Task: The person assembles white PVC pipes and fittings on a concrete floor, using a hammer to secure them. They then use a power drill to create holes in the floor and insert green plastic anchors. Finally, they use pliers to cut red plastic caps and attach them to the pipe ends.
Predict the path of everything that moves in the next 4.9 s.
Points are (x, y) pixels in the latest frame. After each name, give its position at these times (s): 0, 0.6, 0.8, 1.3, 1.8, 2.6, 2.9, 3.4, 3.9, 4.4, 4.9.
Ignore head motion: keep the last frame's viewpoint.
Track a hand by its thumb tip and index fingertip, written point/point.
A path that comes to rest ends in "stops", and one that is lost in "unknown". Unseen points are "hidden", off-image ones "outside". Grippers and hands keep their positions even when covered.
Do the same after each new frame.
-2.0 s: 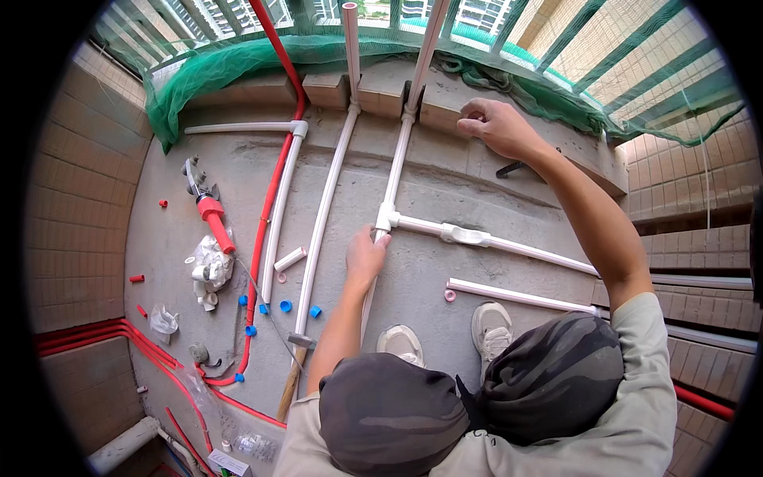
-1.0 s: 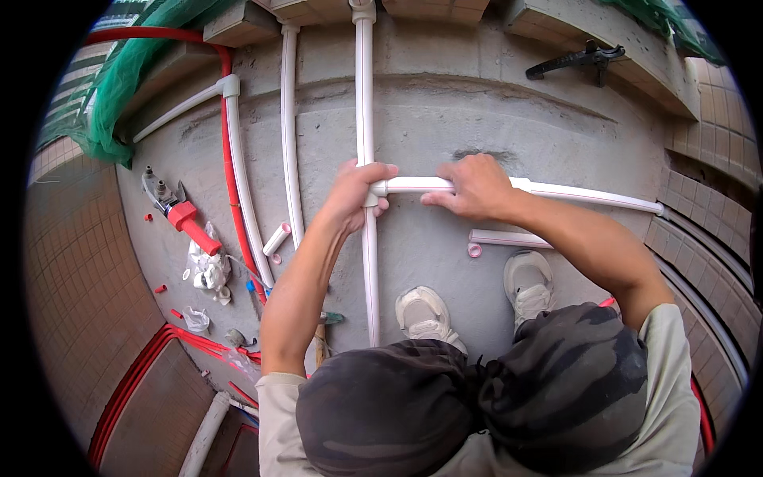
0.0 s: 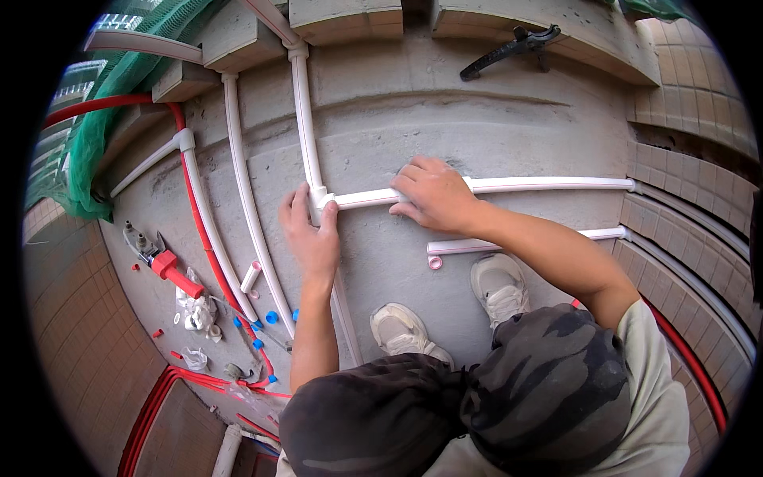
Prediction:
white PVC pipe assembly with tee fitting: (322, 200) (315, 205) (320, 202) (309, 214) (312, 211) (322, 200) (324, 185) (321, 197) (325, 195) stops
left hand: (329, 208)/(302, 186) (339, 217)/(296, 182) (343, 241)/(303, 219) (353, 279)/(327, 256) (358, 267)/(335, 254) (353, 270)/(348, 267) (348, 264)/(346, 264) (338, 250)/(334, 256) (342, 251)/(336, 257) (343, 252)/(336, 259) (348, 249)/(342, 252)
right hand: (392, 214)/(391, 192) (448, 215)/(443, 196) (426, 155)/(418, 124) outside outside (312, 206)/(309, 200) (324, 208)/(326, 200) (292, 126)/(291, 124) (290, 100)/(290, 79) (300, 99)/(310, 95) (302, 100)/(313, 94)

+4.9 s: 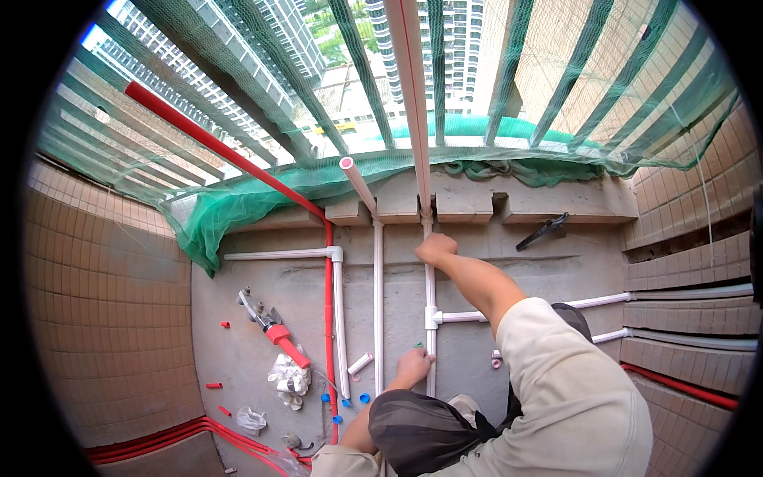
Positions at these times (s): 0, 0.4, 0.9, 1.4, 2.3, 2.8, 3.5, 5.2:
white PVC pipe assembly with tee fitting: (432, 317) (434, 320) (435, 323) (438, 321) (432, 312) (437, 309) (432, 307) (435, 269)
left hand: (434, 356)/(427, 359) (434, 359)/(428, 361) (436, 360)/(429, 364) (438, 362)/(429, 364) (438, 408)/(429, 409) (435, 406)/(434, 410) (436, 399)/(436, 401) outside
right hand: (425, 251)/(429, 248) (425, 254)/(429, 251) (427, 254)/(431, 250) (427, 252)/(434, 252) (424, 233)/(430, 236) (426, 235)/(433, 239) (424, 220)/(430, 222) (419, 208)/(428, 209)

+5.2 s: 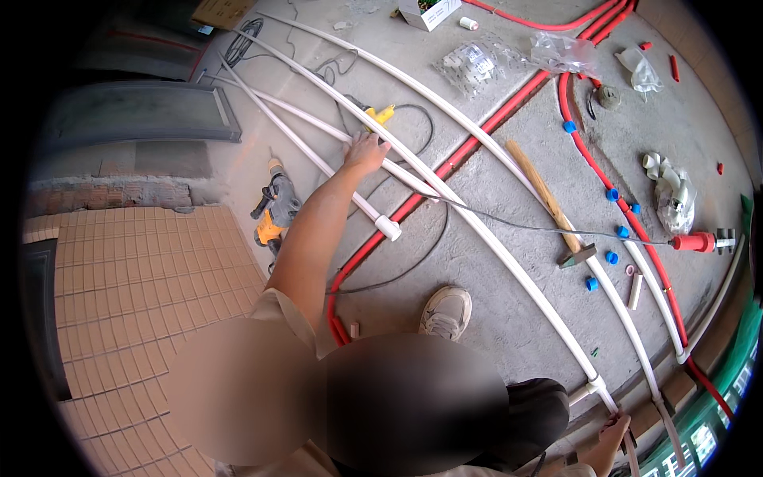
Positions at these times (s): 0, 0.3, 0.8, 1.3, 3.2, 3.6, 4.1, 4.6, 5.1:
gray and orange power drill: (277, 210) (277, 210) (277, 210) (284, 206) outside outside outside outside outside
left hand: (389, 146)/(375, 138) (384, 159)/(368, 160) (379, 156)/(365, 141) (308, 247)/(296, 227) (528, 465)/(551, 465) (534, 458)/(536, 454) (601, 476)/(597, 475) (613, 461)/(608, 460) (619, 453)/(613, 454)
right hand: (624, 409)/(618, 415) (624, 415)/(619, 420) (627, 414)/(621, 417) (628, 414)/(619, 420) outside outside outside outside outside

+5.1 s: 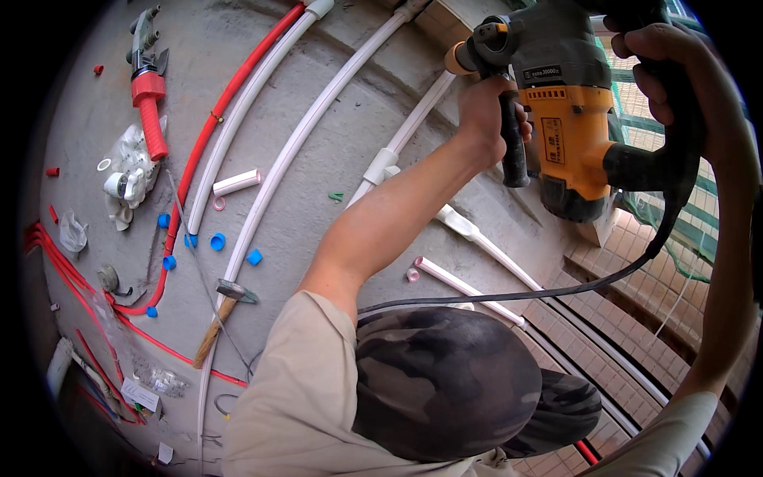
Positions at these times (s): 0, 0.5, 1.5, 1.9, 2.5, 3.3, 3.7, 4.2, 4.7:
gray and orange power drill: (566, 98) (553, 91) (661, 130) (611, 269) (590, 297) (499, 276) (540, 303) (527, 375) (531, 332)
left hand: (509, 82)/(511, 92) (503, 79)/(504, 93) (585, 83)/(584, 99) (484, 265)/(474, 237) (520, 240)/(526, 230) (442, 238)/(464, 220) (378, 285)/(365, 267) (402, 322)/(393, 325) (356, 337)/(353, 330)

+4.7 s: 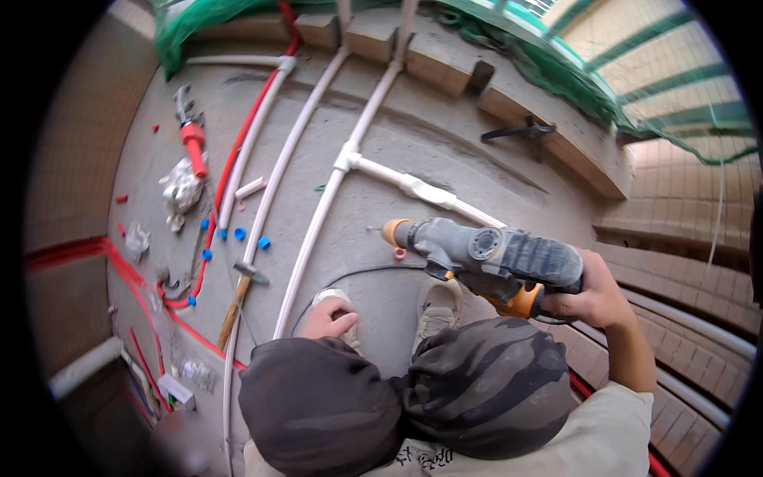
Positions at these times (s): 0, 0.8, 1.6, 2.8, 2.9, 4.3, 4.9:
white PVC pipe assembly with tee fitting: (348, 157) (343, 162) (347, 165) (344, 178) (341, 183) (342, 185) (347, 166)
gray and orange power drill: (495, 262) (472, 269) (329, 158) (280, 159) (282, 159) (262, 180) (294, 120)
left hand: (346, 317)/(345, 311) (331, 228)/(323, 209) (341, 229)/(332, 207) (339, 228)/(330, 206) (338, 229)/(330, 207) stops
right hand: (546, 307)/(532, 267) (523, 320)/(526, 289) (350, 157)/(357, 118) (271, 126)/(267, 120) (275, 127)/(271, 120) (280, 185)/(273, 160) (307, 111)/(309, 57)

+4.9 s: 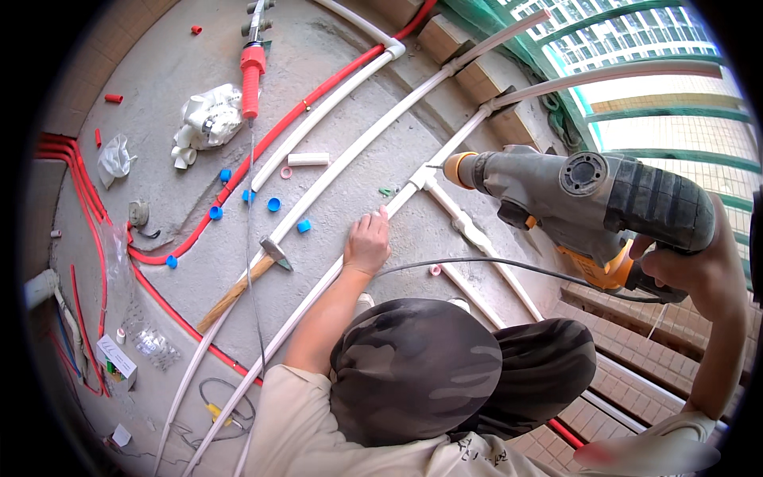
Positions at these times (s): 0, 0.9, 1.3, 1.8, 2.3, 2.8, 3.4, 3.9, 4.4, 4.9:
gray and orange power drill: (584, 209) (567, 305) (566, 301) (589, 198) (581, 160) (577, 146) (574, 157) (584, 187) (580, 178) (581, 166)
left hand: (382, 233)/(384, 208) (389, 228)/(386, 200) (479, 293)/(479, 273) (557, 172)/(555, 174) (547, 144)/(543, 147) (545, 137)/(543, 139) (542, 143)/(539, 146) (554, 166)/(549, 168) (550, 153)/(544, 155) (550, 147)/(547, 150)
right hand: (647, 264)/(640, 220) (586, 329)/(589, 315) (592, 326)/(593, 310) (638, 195)/(638, 192) (620, 133)/(624, 136) (614, 116)/(615, 118) (614, 135)/(614, 135) (633, 191)/(632, 180) (625, 171)/(621, 163) (625, 148)/(627, 158)

